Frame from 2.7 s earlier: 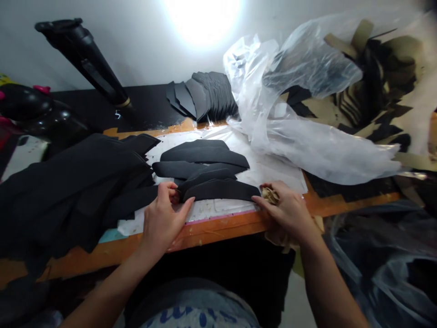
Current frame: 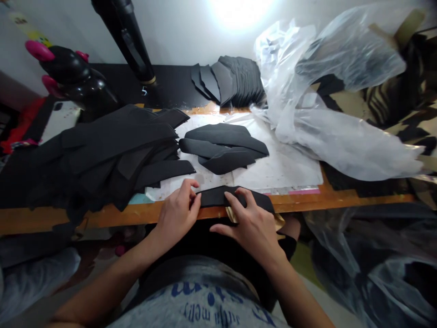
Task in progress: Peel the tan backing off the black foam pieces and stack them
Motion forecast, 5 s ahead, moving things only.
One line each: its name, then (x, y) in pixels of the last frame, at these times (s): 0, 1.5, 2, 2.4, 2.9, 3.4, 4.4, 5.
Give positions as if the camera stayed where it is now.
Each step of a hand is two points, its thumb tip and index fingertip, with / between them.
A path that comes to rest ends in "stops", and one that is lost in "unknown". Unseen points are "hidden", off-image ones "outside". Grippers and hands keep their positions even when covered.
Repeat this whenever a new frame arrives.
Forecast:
bunch of tan backing strips: (238, 211) (351, 197) (390, 164) (357, 196) (282, 267) (272, 278) (266, 237) hidden
curved black foam piece: hidden hidden hidden hidden (217, 192) (240, 241) (190, 217) (224, 225)
flat black foam piece: (229, 160) (229, 160) (234, 158) (236, 179) stops
right hand: (212, 225)/(226, 192) (341, 175)/(340, 176) (385, 127)/(381, 120) unknown

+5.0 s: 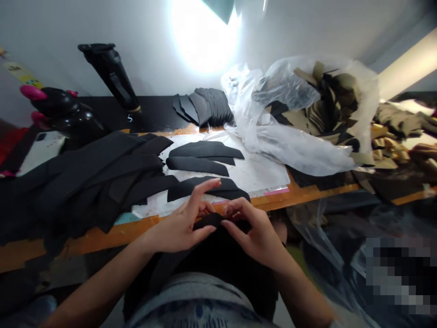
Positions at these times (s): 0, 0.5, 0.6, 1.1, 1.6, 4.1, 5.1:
curved black foam piece: (205, 223) (207, 179) (206, 180) (203, 181) (203, 181) hidden hidden
left hand: (211, 225)/(212, 177) (183, 189)/(177, 183) (184, 185)/(178, 177) (182, 188)/(180, 182) (183, 186)/(184, 182) (115, 160)/(99, 138) (208, 194)/(217, 187)
right hand: (225, 221)/(228, 211) (240, 179)/(253, 172) (237, 176)/(248, 170) (231, 180)/(236, 174) (229, 179)/(229, 171) (295, 129)/(295, 127) (294, 134)/(296, 125)

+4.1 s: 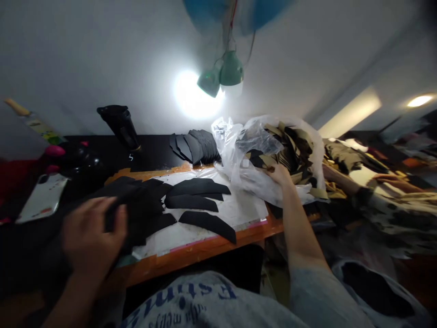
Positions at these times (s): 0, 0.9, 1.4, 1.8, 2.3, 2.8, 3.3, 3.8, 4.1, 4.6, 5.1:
curved black foam piece: hidden (263, 162) (266, 161) (319, 146) (229, 226) (217, 236) (223, 232) (225, 236) (204, 213) (217, 235) (221, 230)
tan backing strip: hidden hidden hidden hidden hidden hidden hidden hidden (240, 216) (241, 231) (253, 258)
left hand: (127, 213)/(119, 198) (201, 232)/(209, 224) (193, 233)/(202, 226) (196, 236)/(202, 226) (226, 219)/(238, 214) (206, 228)/(220, 223) (218, 234)/(226, 228) (220, 235)/(233, 229) (183, 212)/(180, 211) (215, 229)/(223, 223) (199, 234)/(198, 222)
right hand: (270, 171)/(270, 169) (269, 175)/(270, 168) (273, 174)/(275, 169) (311, 163)/(306, 159) (236, 227)/(232, 226) (217, 252)/(224, 239) (231, 233)/(226, 233) (231, 235)/(232, 239) (256, 214)/(253, 217) (226, 237)/(228, 230) (249, 228)/(251, 232)

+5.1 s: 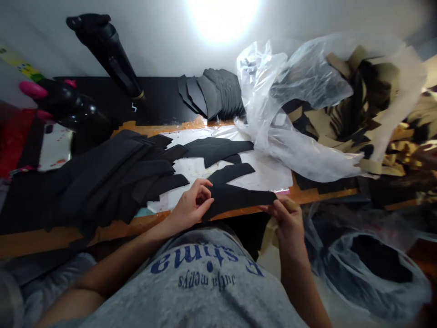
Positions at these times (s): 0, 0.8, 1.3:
curved black foam piece: (238, 198) (225, 192) (224, 192)
tan backing strip: (272, 230) (255, 220) hidden
left hand: (213, 200)/(212, 187) (201, 195)/(208, 193) (200, 195)/(203, 191)
right hand: (272, 200)/(273, 203) (246, 195)/(250, 205) (242, 193)/(252, 204)

